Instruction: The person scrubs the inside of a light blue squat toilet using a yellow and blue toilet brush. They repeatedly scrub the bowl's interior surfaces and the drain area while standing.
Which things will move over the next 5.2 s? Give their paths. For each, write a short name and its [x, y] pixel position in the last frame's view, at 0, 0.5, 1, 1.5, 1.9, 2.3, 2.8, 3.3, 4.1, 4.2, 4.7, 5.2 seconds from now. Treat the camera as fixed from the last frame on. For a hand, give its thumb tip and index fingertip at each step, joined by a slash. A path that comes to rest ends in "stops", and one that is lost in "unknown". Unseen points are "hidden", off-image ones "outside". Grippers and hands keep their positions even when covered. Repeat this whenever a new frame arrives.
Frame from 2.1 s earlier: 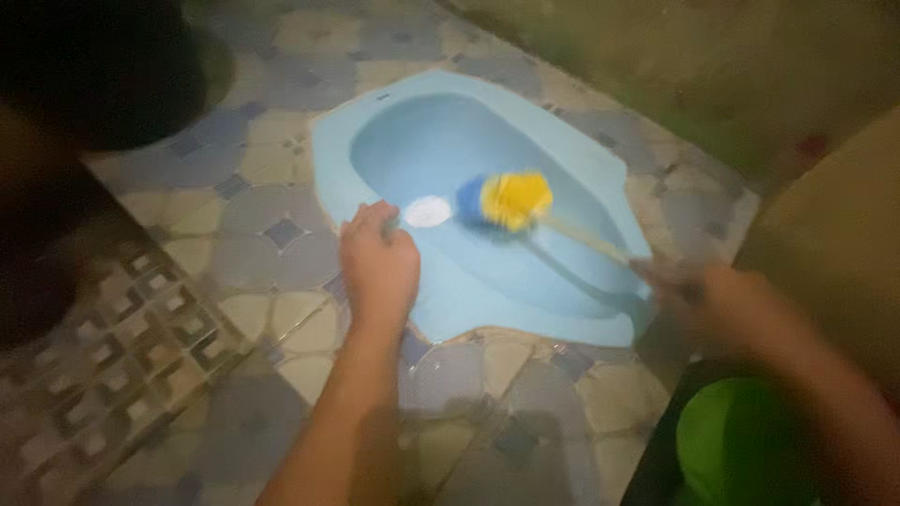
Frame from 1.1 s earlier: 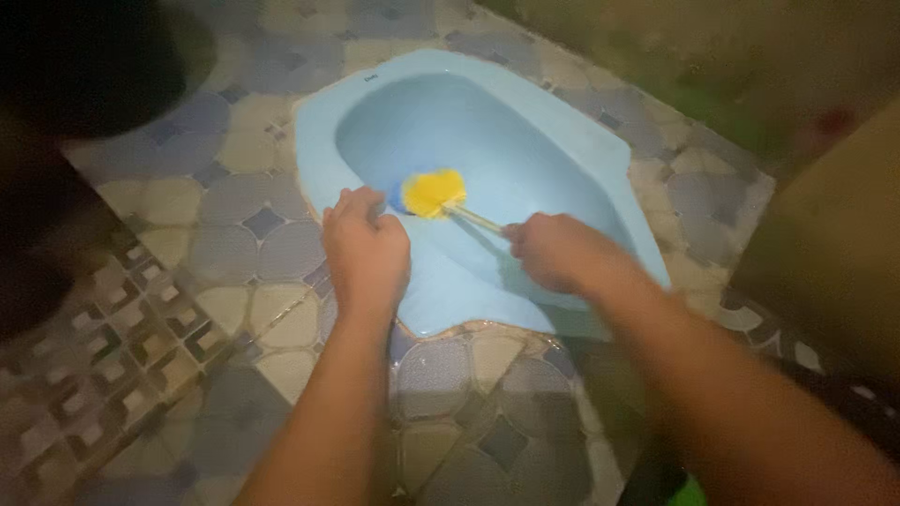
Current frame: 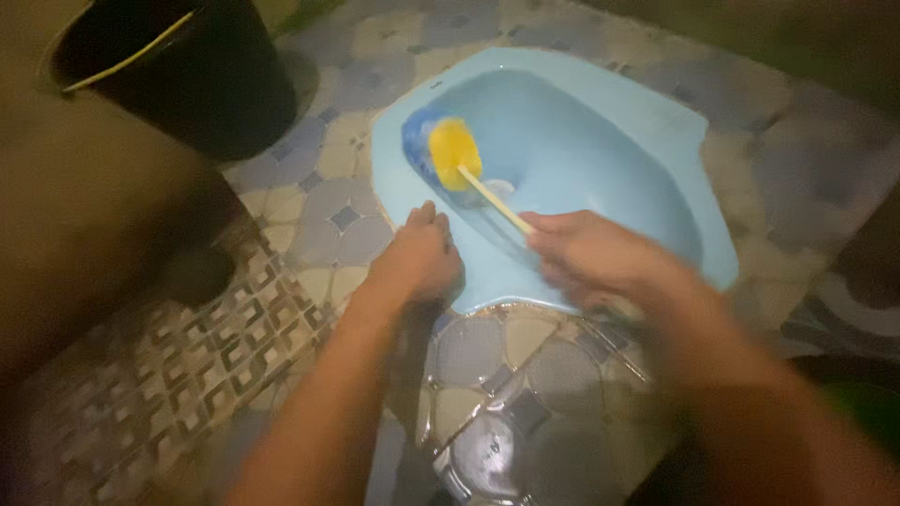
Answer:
yellow and blue toilet brush: [478, 186] [488, 189] [482, 192] [559, 222] [527, 209] [591, 224] [489, 216] [481, 200] [549, 194] [549, 203] [510, 234] [496, 200]
left hand: [443, 249]/[437, 220] [439, 301]/[429, 262] [438, 308]/[432, 276] [432, 308]/[426, 276] [427, 300]/[424, 264] [437, 290]/[435, 247] [479, 303]/[476, 235] [479, 219]/[470, 207] [559, 195]/[566, 177] [547, 207]/[551, 186] [404, 195]/[405, 183] [452, 194]/[447, 174]
right hand: [538, 235]/[527, 217] [533, 238]/[522, 217] [532, 243]/[516, 214] [681, 250]/[648, 228] [600, 245]/[607, 237] [646, 239]/[657, 231] [517, 245]/[511, 238] [488, 220]/[466, 212] [515, 227]/[539, 175] [512, 212]/[521, 189] [454, 229]/[475, 226] [481, 213]/[481, 210]

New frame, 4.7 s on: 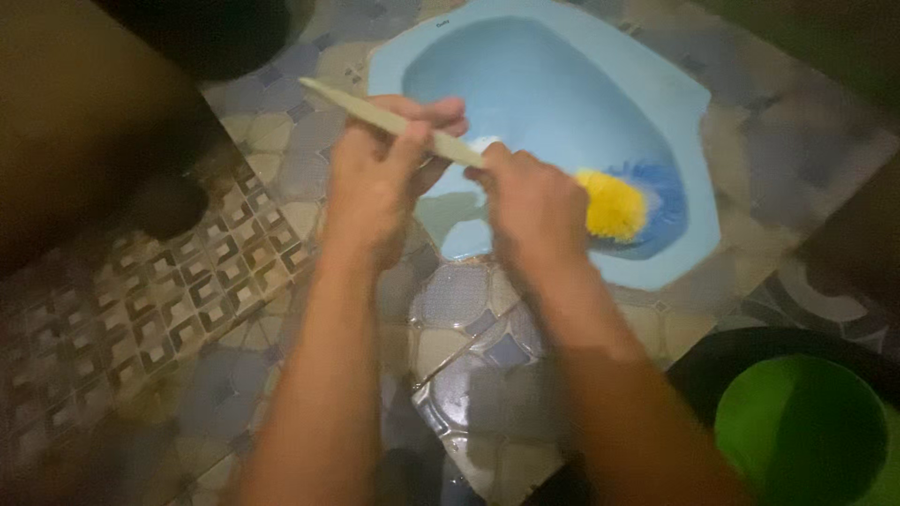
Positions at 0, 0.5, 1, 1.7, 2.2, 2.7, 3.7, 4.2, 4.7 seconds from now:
yellow and blue toilet brush: [527, 180] [517, 142] [523, 155] [526, 142] [510, 117] [505, 97] [544, 148] [550, 135] [491, 117]
left hand: [424, 122]/[425, 110] [473, 129]/[470, 107] [457, 121]/[454, 98] [478, 93]/[487, 81] [473, 117]/[478, 110] [495, 89]/[489, 40] [636, 146]/[647, 112] [481, 134]/[462, 116] [449, 149]/[416, 120]
right hand: [468, 170]/[489, 170] [498, 157]/[498, 154] [493, 164]/[519, 165] [524, 165]/[552, 160] [512, 144]/[506, 130] [472, 168]/[506, 135] [565, 172]/[584, 145] [603, 113]/[610, 102] [507, 94]/[506, 97]

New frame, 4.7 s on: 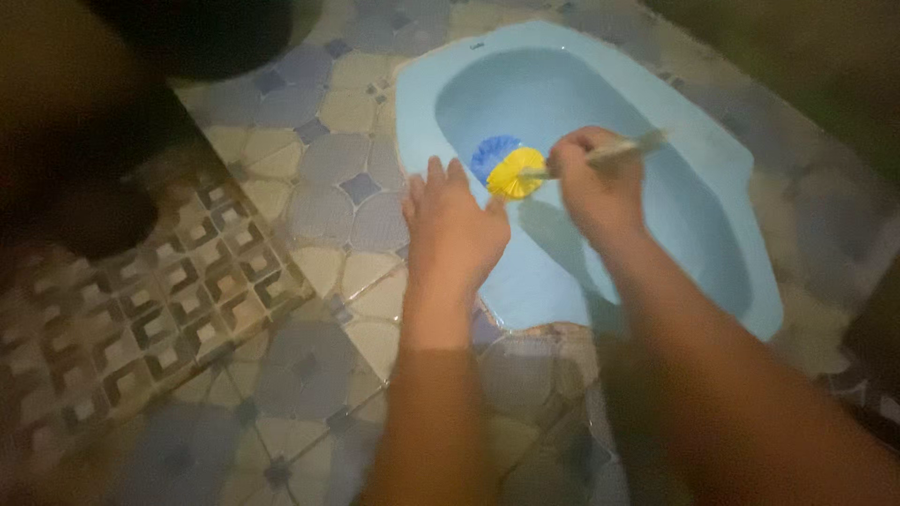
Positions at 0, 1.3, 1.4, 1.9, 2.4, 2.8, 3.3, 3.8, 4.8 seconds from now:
yellow and blue toilet brush: [540, 171] [575, 208] [567, 202] [537, 170] [623, 206] [556, 186] [589, 199] [668, 243] [616, 198]
left hand: [497, 203]/[453, 165] [490, 236]/[464, 182] [486, 220]/[461, 174] [492, 207]/[472, 166] [498, 200]/[480, 158] [514, 214]/[497, 177] [498, 217]/[484, 179] [495, 220]/[483, 183] [486, 223]/[474, 182]
right hand: [565, 151]/[557, 152] [584, 184]/[578, 214] [572, 175]/[565, 207] [546, 150]/[542, 180] [674, 178]/[639, 205] [560, 190]/[559, 216] [598, 211]/[586, 228] [751, 210]/[710, 237] [563, 266]/[581, 280]

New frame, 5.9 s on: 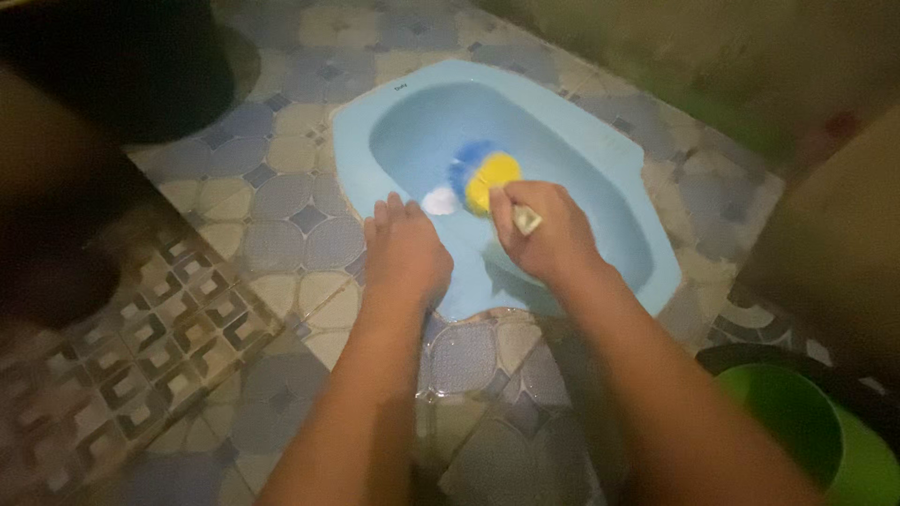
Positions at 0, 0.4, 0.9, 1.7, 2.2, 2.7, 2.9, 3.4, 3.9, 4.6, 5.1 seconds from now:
yellow and blue toilet brush: [501, 195] [537, 247] [496, 200] [467, 189] [493, 158] [494, 193] [488, 198] [472, 202] [474, 169] [471, 182] [469, 214]
left hand: [425, 244]/[407, 209] [423, 241]/[408, 211] [418, 240]/[400, 203] [413, 231]/[394, 194] [421, 229]/[400, 189] [415, 230]/[393, 190] [415, 232]/[391, 191] [413, 234]/[390, 192] [410, 236]/[389, 195] [415, 236]/[398, 194] [421, 232]/[405, 192]
right hand: [495, 197]/[507, 214] [483, 252]/[498, 271] [511, 172]/[501, 199] [478, 167]/[477, 186] [493, 181]/[509, 153] [574, 192]/[543, 197] [538, 209]/[542, 188] [519, 229]/[519, 221] [510, 197]/[515, 191] [491, 168]/[478, 169] [483, 264]/[497, 238]

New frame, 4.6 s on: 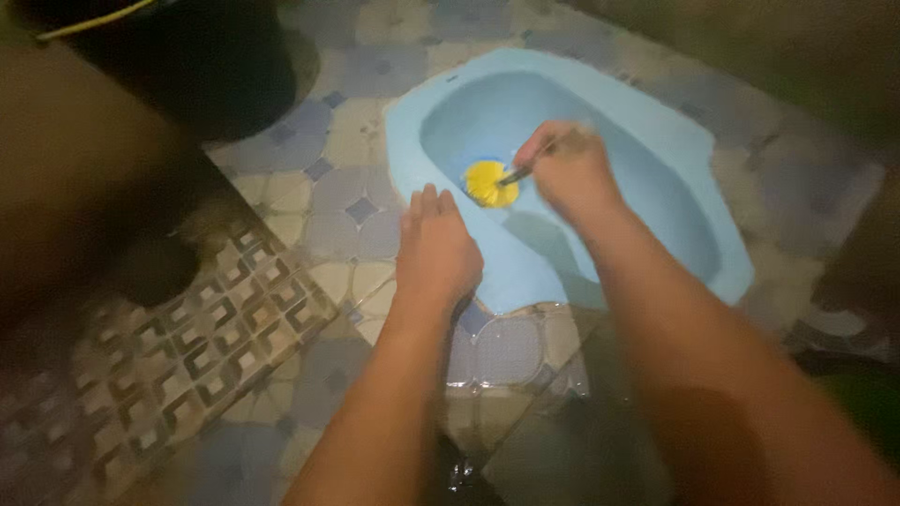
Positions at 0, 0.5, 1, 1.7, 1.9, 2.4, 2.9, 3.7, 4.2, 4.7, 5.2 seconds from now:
yellow and blue toilet brush: [513, 176] [509, 208] [512, 211] [506, 198] [527, 157] [533, 206] [535, 160] [495, 191] [498, 199] [572, 218] [606, 192]
left hand: [455, 231]/[439, 189] [461, 227]/[446, 187] [458, 228]/[442, 187] [458, 229]/[441, 190] [456, 228]/[440, 187] [451, 229]/[437, 187] [456, 230]/[441, 189] [453, 230]/[434, 186] [452, 231]/[434, 190] [624, 255]/[612, 226] [593, 200]/[587, 205]
right hand: [535, 160]/[520, 162] [523, 260]/[538, 233] [537, 251]/[546, 236] [569, 241]/[598, 267] [563, 204]/[568, 222] [593, 258]/[590, 240] [606, 256]/[575, 217] [552, 238]/[530, 231] [572, 256]/[556, 240] [703, 278]/[670, 247] [743, 138]/[700, 145]

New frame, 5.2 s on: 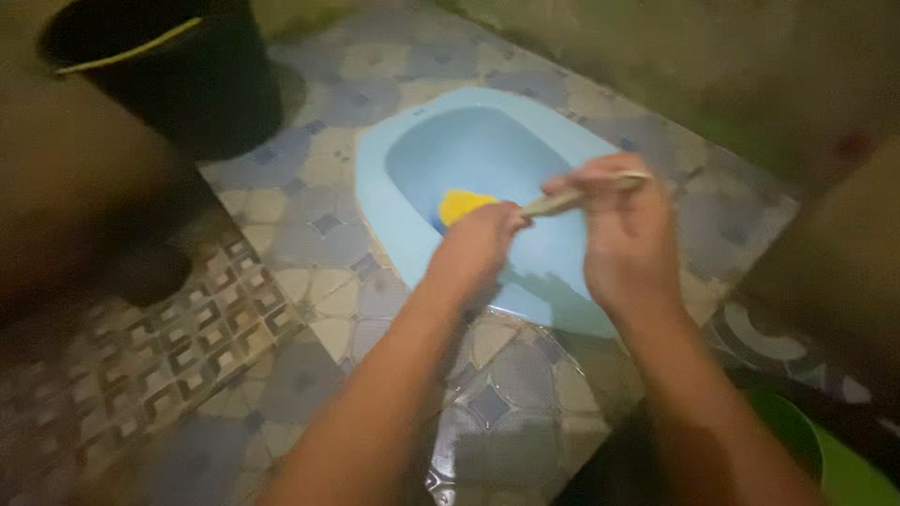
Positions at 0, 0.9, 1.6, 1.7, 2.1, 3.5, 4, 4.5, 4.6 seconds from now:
yellow and blue toilet brush: [520, 214] [611, 240] [577, 230] [630, 235] [569, 223] [481, 186] [482, 192] [473, 194] [481, 190]
left hand: [521, 221]/[522, 225] [639, 248]/[606, 253] [591, 241]/[572, 244] [639, 249]/[613, 253] [562, 236]/[550, 233] [390, 239]/[373, 205] [378, 242]/[361, 209] [368, 251]/[351, 219] [366, 250]/[347, 218]
right hand: [596, 173]/[580, 177] [798, 164]/[769, 177] [721, 180]/[671, 202] [815, 172]/[749, 190] [711, 177]/[671, 194] [486, 180]/[485, 189] [490, 168]/[497, 191] [482, 164]/[489, 187] [495, 160]/[500, 186]

